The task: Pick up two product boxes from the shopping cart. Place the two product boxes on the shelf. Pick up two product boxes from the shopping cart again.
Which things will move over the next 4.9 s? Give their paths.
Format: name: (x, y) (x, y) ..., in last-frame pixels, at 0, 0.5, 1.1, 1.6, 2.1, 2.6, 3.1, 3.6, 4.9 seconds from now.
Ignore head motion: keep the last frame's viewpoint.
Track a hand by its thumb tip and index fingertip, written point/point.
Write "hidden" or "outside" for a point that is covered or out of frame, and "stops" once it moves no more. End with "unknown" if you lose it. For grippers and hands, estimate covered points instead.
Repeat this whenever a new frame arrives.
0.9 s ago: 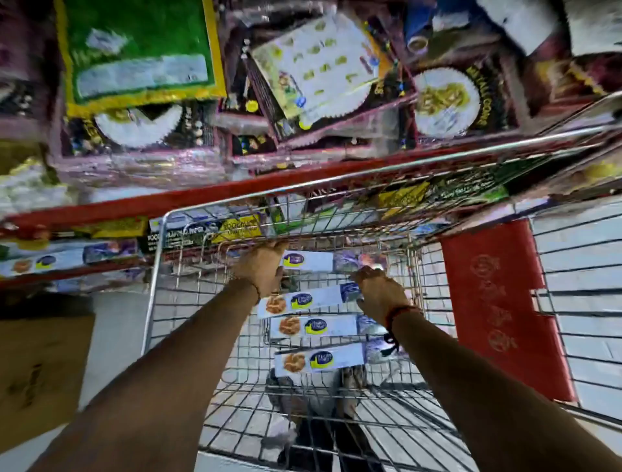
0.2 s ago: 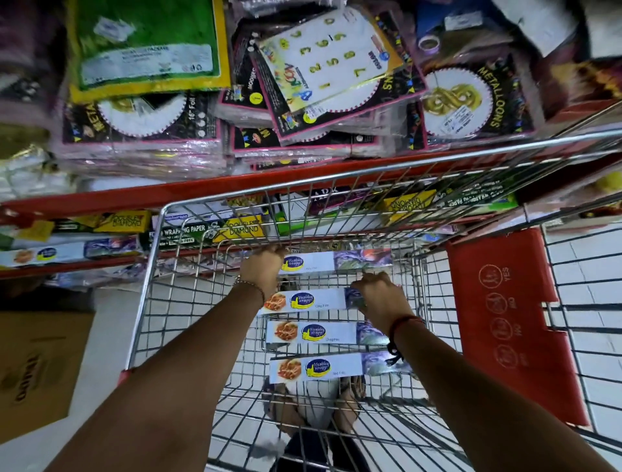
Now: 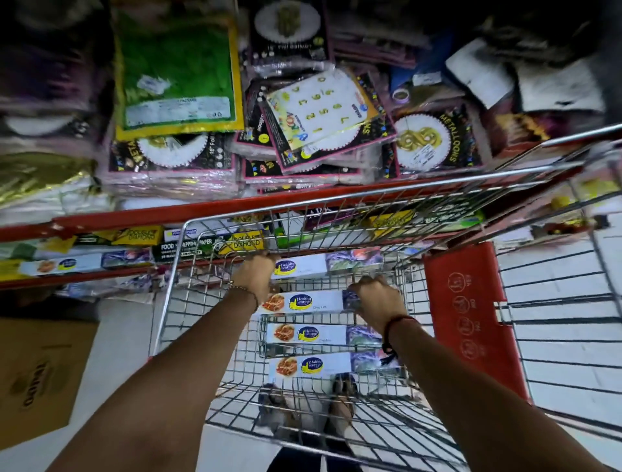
long white Healthy Wrap box: (316, 264) (290, 225) hidden outside outside hidden hidden hidden hidden
long white Healthy Wrap box: (317, 302) (308, 271) (278, 68) (266, 38) (254, 13) outside outside outside hidden
left hand: (259, 278)/(272, 257) (206, 245)/(214, 206) outside outside outside outside outside outside (277, 318)/(284, 281)
right hand: (362, 302)/(358, 295) (391, 277)/(383, 250) (474, 34)/outside (431, 1)/outside outside outside outside outside (364, 315)/(376, 296)

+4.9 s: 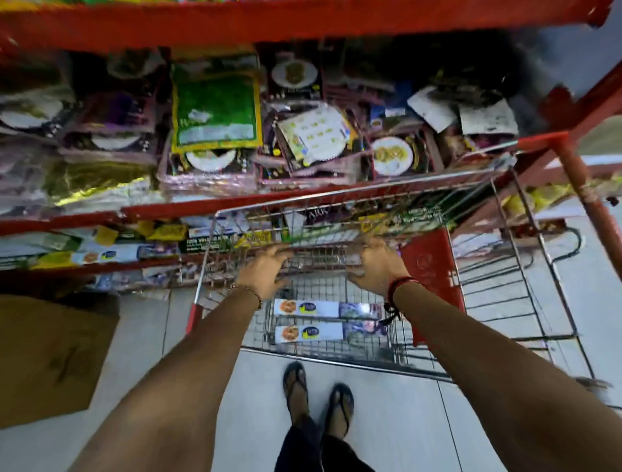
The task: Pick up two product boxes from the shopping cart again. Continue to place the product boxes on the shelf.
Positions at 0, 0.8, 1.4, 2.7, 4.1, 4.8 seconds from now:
long white Healthy Wrap box: (327, 309) (329, 306) (320, 260) outside outside outside
long white Healthy Wrap box: (329, 332) (323, 327) (320, 292) (322, 93) outside outside
left hand: (284, 277)/(289, 252) (286, 311)/(298, 299) (271, 275)/(274, 262) outside outside outside
right hand: (347, 273)/(357, 262) (352, 325)/(349, 323) (360, 294)/(359, 283) (379, 119)/(389, 88) outside outside

